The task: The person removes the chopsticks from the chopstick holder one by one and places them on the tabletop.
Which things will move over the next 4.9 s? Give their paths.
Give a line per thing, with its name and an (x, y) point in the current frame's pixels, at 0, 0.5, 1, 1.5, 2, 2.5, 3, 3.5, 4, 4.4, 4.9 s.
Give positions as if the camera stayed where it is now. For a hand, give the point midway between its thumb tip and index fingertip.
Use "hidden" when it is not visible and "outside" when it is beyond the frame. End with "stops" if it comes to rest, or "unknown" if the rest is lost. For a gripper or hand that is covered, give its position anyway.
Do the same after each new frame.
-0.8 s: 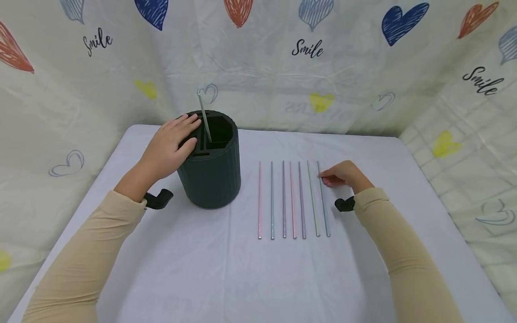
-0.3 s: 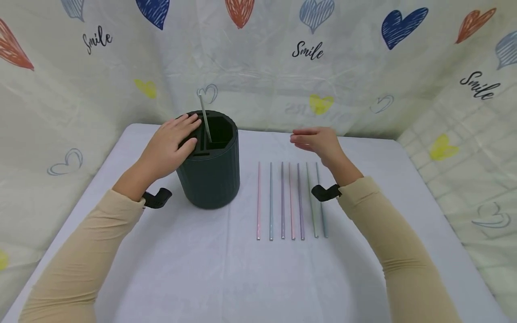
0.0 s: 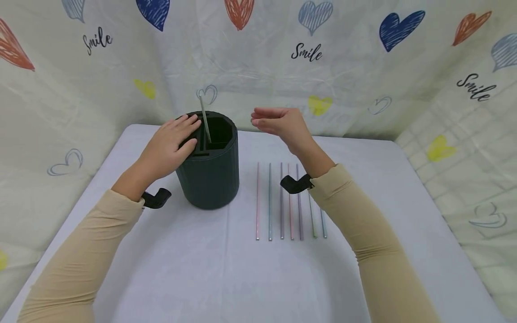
pale green chopstick: (207, 128) (207, 128) (207, 128) (210, 125) (215, 112) (218, 103) (244, 70) (298, 74) (322, 145) (337, 175) hidden
right hand: (261, 115) (220, 113) (210, 115) (214, 110) (221, 89) (225, 78) (256, 47) (315, 44) (342, 104) (347, 145) unknown

